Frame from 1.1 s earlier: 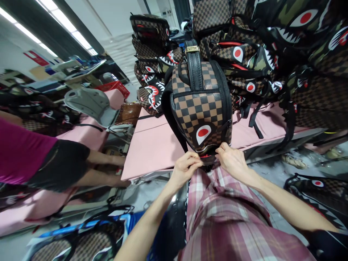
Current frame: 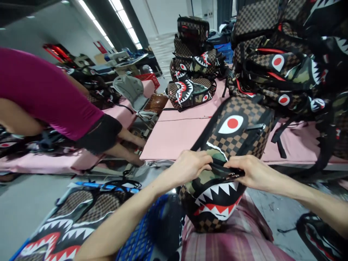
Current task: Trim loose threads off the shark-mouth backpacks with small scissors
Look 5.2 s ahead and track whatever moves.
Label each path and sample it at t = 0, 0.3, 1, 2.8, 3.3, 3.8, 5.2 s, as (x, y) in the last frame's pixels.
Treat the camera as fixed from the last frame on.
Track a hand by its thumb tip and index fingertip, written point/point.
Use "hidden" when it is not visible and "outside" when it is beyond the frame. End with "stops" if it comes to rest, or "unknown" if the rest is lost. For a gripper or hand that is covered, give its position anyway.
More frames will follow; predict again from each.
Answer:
checkered and camo shark-mouth backpack: (227, 156) (221, 157) (228, 154) (216, 156) (228, 174) (214, 176) (233, 172)
small thread scissors: (233, 175) (225, 187) hidden (255, 168) (244, 165) (228, 161) (250, 189)
left hand: (212, 164)/(211, 164) (198, 166)/(200, 163) (204, 188)/(205, 187) (182, 164)/(187, 165) (202, 164)/(203, 166) (219, 156)/(220, 143) (240, 174)/(238, 167)
right hand: (232, 173)/(222, 169) (227, 176)/(216, 175) (217, 199)/(204, 192) (248, 164)/(241, 164) (219, 144)/(215, 144) (221, 161)/(214, 157) (242, 191)/(239, 182)

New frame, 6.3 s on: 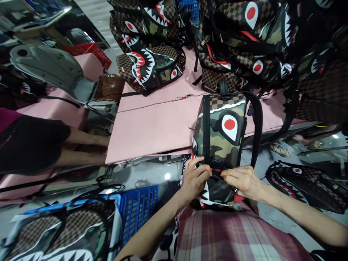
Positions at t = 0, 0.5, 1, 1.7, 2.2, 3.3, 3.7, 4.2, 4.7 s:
small thread scissors: hidden hidden hidden hidden (273, 143) (238, 153) (234, 151) (235, 152) (252, 150)
left hand: (206, 171)/(210, 176) (211, 179)/(218, 178) (211, 181)/(218, 177) (211, 180)/(218, 176) (211, 157)/(210, 153) (229, 147)/(227, 148) (230, 145)/(228, 147) (230, 145)/(227, 147) (203, 124)/(199, 111)
right hand: (231, 181)/(225, 184) (240, 176)/(228, 178) (223, 161)/(224, 163) (219, 163)/(225, 167) (268, 144)/(270, 132) (240, 156)/(240, 150) (234, 152)/(233, 150) (233, 152)/(232, 150) (245, 151)/(245, 147)

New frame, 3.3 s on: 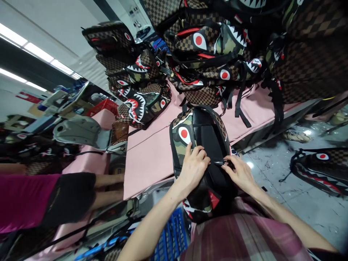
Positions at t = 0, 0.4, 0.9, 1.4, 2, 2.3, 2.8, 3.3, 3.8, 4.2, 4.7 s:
checkered and camo shark-mouth backpack: (204, 163) (205, 163) (205, 164) (201, 163) (199, 173) (139, 162) (182, 136) (179, 142) (154, 160) (164, 159) (154, 166)
small thread scissors: (222, 163) (218, 163) (219, 163) (235, 157) (224, 124) (209, 89) (221, 79) (179, 144) (199, 132) (200, 138) (199, 157)
left hand: (209, 161)/(208, 162) (209, 159)/(209, 161) (209, 159)/(208, 161) (171, 151)/(170, 139) (173, 138)/(181, 142) (84, 169)/(118, 169) (159, 148)/(170, 143) (179, 157)/(177, 144) (134, 162)/(126, 146) (147, 126)/(157, 128) (97, 102)/(117, 84)
right hand: (224, 166)/(224, 159) (218, 163)/(217, 161) (217, 163)/(216, 161) (228, 160)/(229, 154) (212, 126)/(216, 132) (176, 107)/(179, 88) (205, 101)/(199, 71) (183, 127)/(153, 131) (180, 133)/(181, 133) (185, 134)/(175, 136) (185, 152)/(172, 142)

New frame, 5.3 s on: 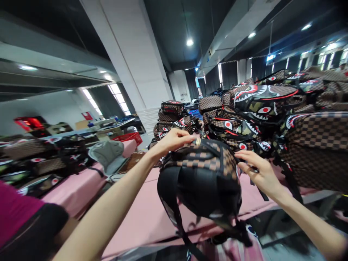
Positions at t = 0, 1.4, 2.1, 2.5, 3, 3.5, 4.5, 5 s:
checkered and camo shark-mouth backpack: (201, 185) (187, 192) (178, 199) (192, 193) (200, 178) (197, 178) (193, 180) (199, 183)
small thread scissors: (250, 167) (182, 176) (184, 165) (227, 154) (217, 150) (212, 130) (190, 136) (195, 136)
left hand: (193, 137)/(185, 145) (175, 145)/(177, 156) (167, 145)/(172, 155) (174, 141)/(171, 153) (206, 162)/(202, 150) (205, 167)/(199, 152) (202, 177)/(195, 160) (184, 147)/(182, 154)
right hand: (240, 167)/(234, 160) (191, 171)/(180, 169) (193, 165)/(181, 162) (226, 154)/(222, 150) (220, 150)/(216, 147) (203, 135)/(204, 133) (186, 142)/(190, 145) (187, 144)/(196, 145)

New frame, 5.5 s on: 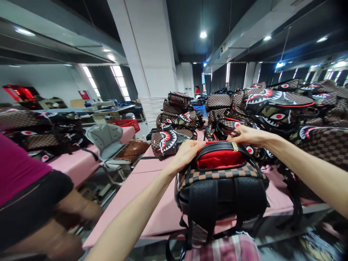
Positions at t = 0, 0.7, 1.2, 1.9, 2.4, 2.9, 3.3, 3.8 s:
checkered and camo shark-mouth backpack: (222, 187) (225, 182) (225, 180) (228, 183) (230, 187) (226, 185) (219, 191) (230, 213)
small thread scissors: (234, 133) (227, 135) (225, 133) (257, 155) (259, 159) (262, 163) (255, 171) (265, 204)
left hand: (205, 141)/(200, 155) (244, 188)/(238, 187) (222, 161)/(213, 176) (219, 142)/(212, 155) (203, 185)/(202, 200) (230, 185)/(227, 186) (219, 188)/(217, 179) (211, 209)/(211, 199)
right hand: (229, 145)/(233, 147) (222, 145)/(229, 145) (221, 140)/(225, 143) (246, 161)/(236, 156) (247, 164)/(241, 161) (247, 166)/(243, 161) (240, 173)/(237, 171) (248, 211)/(257, 213)

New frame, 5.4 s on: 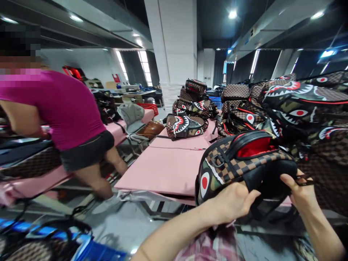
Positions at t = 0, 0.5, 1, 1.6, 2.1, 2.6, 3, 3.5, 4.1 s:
checkered and camo shark-mouth backpack: (245, 178) (245, 188) (234, 196) (209, 196) stops
small thread scissors: (304, 180) (315, 196) (312, 165) (226, 179) (221, 180) (192, 200) (255, 174) (238, 212) (244, 210)
left hand: (259, 195)/(254, 199) (262, 214)/(254, 219) (233, 167)/(243, 163) (199, 178)/(206, 184) (193, 188)/(199, 195) (200, 200)/(199, 197) (199, 198)/(198, 197) (192, 197)/(197, 205) (178, 196)/(197, 202)
right hand: (279, 174)/(278, 169) (287, 187)/(287, 182) (281, 156)/(286, 160) (217, 181)/(216, 182) (219, 180)/(217, 174) (201, 193)/(197, 195) (245, 170)/(248, 175) (231, 213)/(234, 218) (234, 221)/(239, 223)

